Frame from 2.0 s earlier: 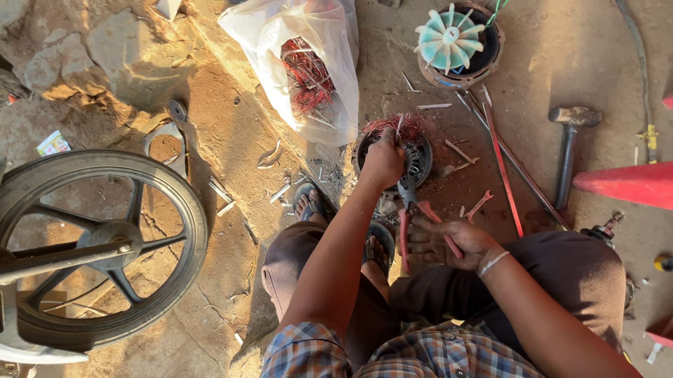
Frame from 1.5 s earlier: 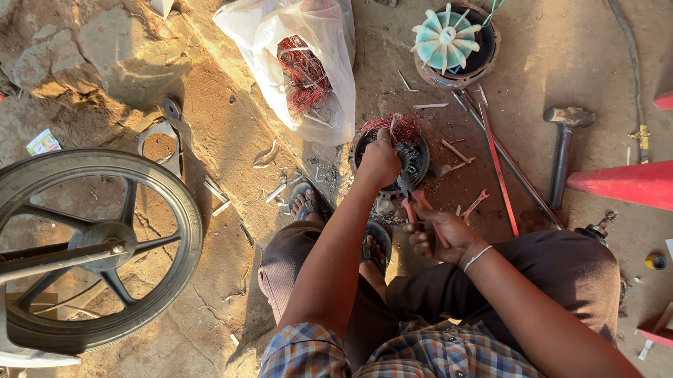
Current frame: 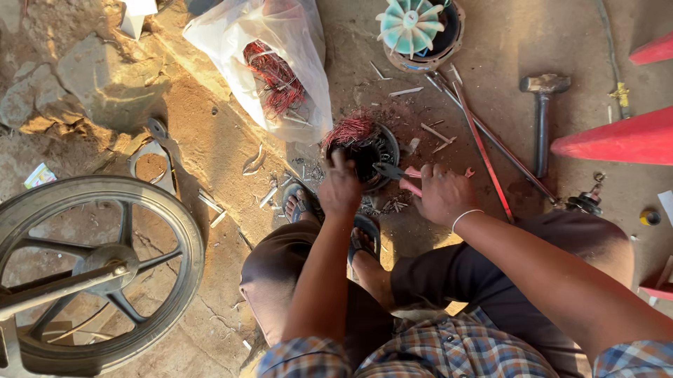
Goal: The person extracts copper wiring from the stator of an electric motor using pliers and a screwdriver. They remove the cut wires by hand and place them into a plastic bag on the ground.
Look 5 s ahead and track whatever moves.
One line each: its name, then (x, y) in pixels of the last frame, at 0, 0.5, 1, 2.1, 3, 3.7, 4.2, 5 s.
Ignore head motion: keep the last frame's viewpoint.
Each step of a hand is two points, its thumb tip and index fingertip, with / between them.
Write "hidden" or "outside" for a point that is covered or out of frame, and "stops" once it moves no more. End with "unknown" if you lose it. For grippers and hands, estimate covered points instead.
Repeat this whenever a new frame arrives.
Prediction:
red-handled pliers: (408, 178) (403, 172) (420, 188) (415, 204) (383, 204) (407, 189) (427, 183) (438, 173)
large bundle of copper windings: (352, 130) (340, 121) (350, 136) (344, 128) (344, 128) (344, 128) (337, 120) (343, 119)
small clump of cut copper wire: hidden hidden hidden hidden hidden hidden (379, 135) (284, 100)
left hand: (344, 165)/(338, 157) (325, 158)/(316, 160) (328, 158)/(315, 157) (376, 156)/(366, 160) (368, 155)/(362, 159) (364, 186)/(338, 156) (388, 136)/(379, 143) (300, 117)/(312, 124)
right hand: (419, 196)/(432, 174) (406, 182)/(422, 172) (419, 186)/(425, 175) (429, 214)/(412, 217) (377, 196)/(371, 200) (416, 204)/(424, 187) (430, 207)/(423, 194) (448, 201)/(422, 182)

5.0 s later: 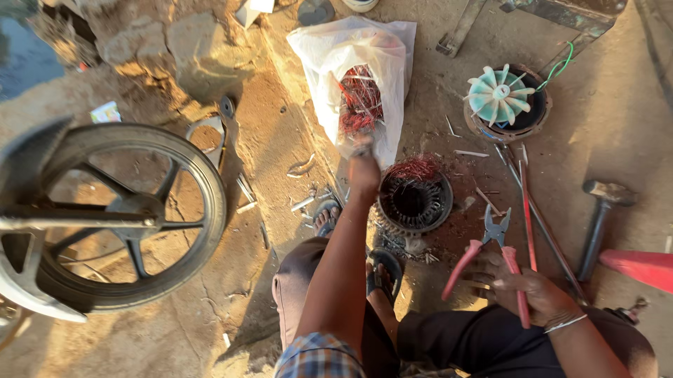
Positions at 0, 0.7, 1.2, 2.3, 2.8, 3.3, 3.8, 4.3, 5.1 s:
red-handled pliers: (491, 252) (495, 207) (479, 207) (505, 277) (516, 276) (516, 273) (516, 247) (517, 237) (512, 235)
round motor stator housing: (414, 197) (414, 197) (423, 209) (444, 230) (448, 229) (444, 235) (449, 226) (448, 216) (437, 199)
large bundle of copper windings: (413, 170) (413, 170) (423, 181) (459, 212) (461, 213) (465, 217) (463, 206) (466, 209) (451, 201)
small clump of cut copper wire: (360, 136) (354, 95) hidden hidden hidden hidden hidden hidden hidden
white plastic bag: (355, 84) (368, 78) (368, 104) stops
left hand: (369, 156)/(375, 165) (363, 120)/(349, 109) (398, 185)/(387, 195) (462, 214)/(447, 193) (459, 233)/(432, 193) (452, 235)/(441, 202) (438, 212)/(441, 180) (419, 213)/(401, 200) (404, 193)/(398, 199)
right hand: (496, 282)/(470, 254) (481, 209)/(486, 200) (460, 218)/(468, 219) (490, 281)/(489, 276) (521, 298)/(507, 289) (512, 287)/(498, 266) (505, 252)/(500, 243) (500, 237)/(504, 235) (497, 231)/(501, 230)

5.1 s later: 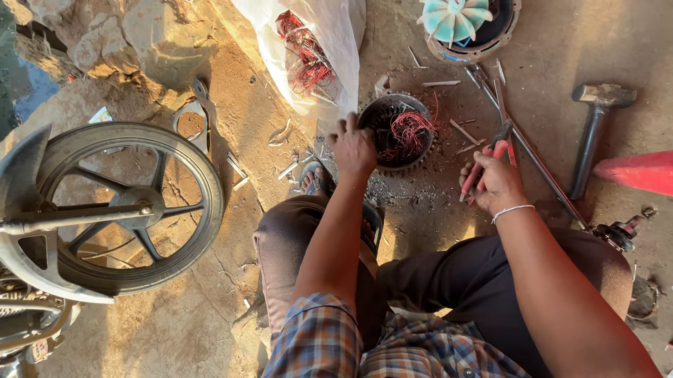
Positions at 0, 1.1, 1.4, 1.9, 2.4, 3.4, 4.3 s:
red-handled pliers: (494, 155) (421, 204) (419, 199) (417, 199) (436, 203) (413, 201) (444, 205)
round motor stator housing: (395, 132) (404, 136) (402, 137) (402, 140) (407, 138) (405, 138) (410, 141)
large bundle of copper windings: (409, 130) (426, 137) (428, 145) (423, 150) (425, 137) (429, 144) (431, 134)
left hand: (368, 134)/(366, 142) (404, 144)/(412, 115) (408, 147)/(428, 122) (408, 159)/(424, 135) (398, 172)/(425, 128) (403, 146)/(437, 114) (430, 135)/(427, 120)
right hand: (478, 154)/(482, 152) (437, 201)/(415, 200) (435, 192)/(412, 195) (416, 198)/(409, 209) (430, 216)/(433, 207) (427, 207)/(403, 208) (419, 195)/(422, 200)

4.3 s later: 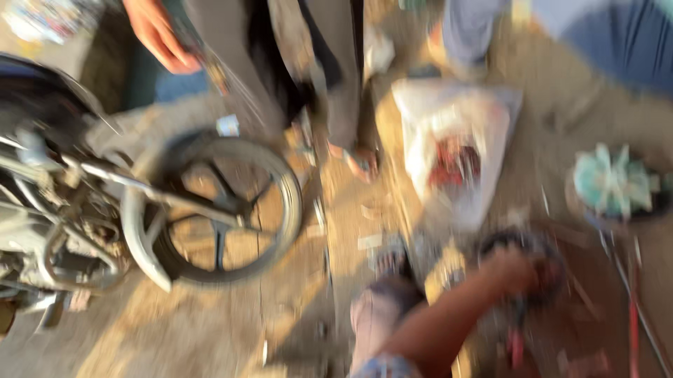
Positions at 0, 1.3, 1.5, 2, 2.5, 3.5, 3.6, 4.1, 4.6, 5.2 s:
red-handled pliers: (515, 341) (523, 336) (527, 332) (502, 311) (497, 324) (514, 323) (508, 338) (515, 331) (542, 366) (513, 349)
large bundle of copper windings: (547, 273) (554, 276) (550, 280) (545, 280) (548, 283) (528, 271) (516, 278) (526, 265) (595, 276) (431, 199)
left hand: (547, 274)/(545, 258) (544, 273)/(548, 260) (541, 276)/(552, 262) (520, 272)/(545, 261) (533, 280)/(548, 265) (501, 277)/(516, 262) (509, 279)/(517, 263) (505, 266)/(510, 247) (569, 261)/(570, 241) (418, 179)/(422, 164)
right hand: (493, 318)/(492, 323) (541, 350)/(505, 334) (545, 340)/(508, 331) (508, 324)/(488, 310) (510, 306)/(496, 299) (502, 329)/(503, 328) (493, 338)/(505, 327) (505, 342)/(499, 336) (530, 359)/(526, 360) (507, 338)/(502, 344)

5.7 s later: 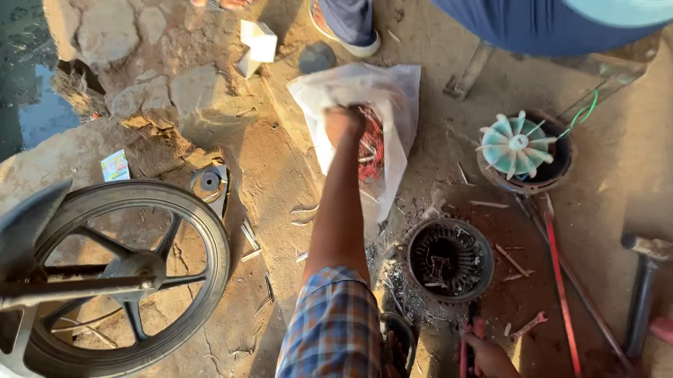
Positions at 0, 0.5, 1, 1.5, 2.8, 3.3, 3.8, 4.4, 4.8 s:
red-handled pliers: (472, 331) (477, 314) (545, 349) outside (583, 312) (658, 376) outside (664, 341) (603, 340)
large bundle of copper windings: (360, 124) (383, 169) stops
white plastic bag: (360, 128) (370, 131) (381, 140) stops
left hand: (356, 121)/(341, 123) (324, 140)/(319, 133) (423, 203)/(429, 194) (466, 262)/(451, 244) (375, 153)/(350, 136) (426, 208)/(420, 211) (464, 242)/(456, 248) (427, 194)/(435, 200) (314, 181)/(328, 192)
right hand: (459, 328)/(458, 344) (464, 323)/(459, 339) (477, 320)/(469, 321) (503, 335)/(480, 330) (511, 326)/(496, 313) (519, 315)/(506, 316) (536, 291)/(534, 287) (564, 302)/(560, 303) (579, 313)/(603, 325)

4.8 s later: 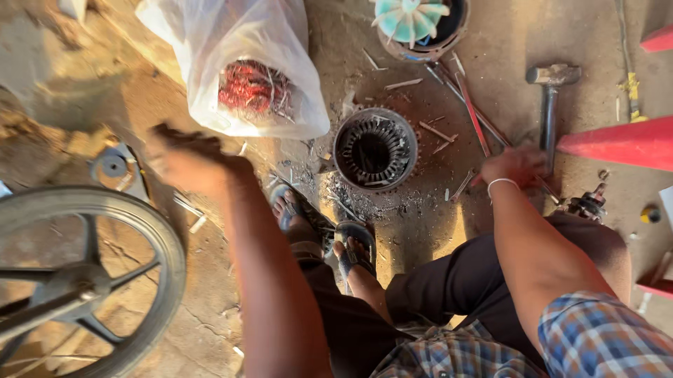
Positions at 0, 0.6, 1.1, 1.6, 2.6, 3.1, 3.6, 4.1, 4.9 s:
red-handled pliers: (505, 173) (465, 198) stops
left hand: (146, 127)/(176, 133) (85, 167)/(104, 148) (129, 122)/(120, 127) (247, 67)/(226, 61) (367, 58)/(372, 62) (378, 88)/(369, 86) (297, 63)/(305, 61) (285, 67)/(265, 42) (203, 90)/(193, 89)
right hand: (501, 152)/(521, 155) (469, 154)/(477, 150) (478, 146)/(475, 147) (518, 139)/(514, 123) (410, 54)/(397, 56) (421, 37)/(410, 41) (361, 96)/(356, 80) (363, 131)/(355, 115) (352, 138)/(353, 124)

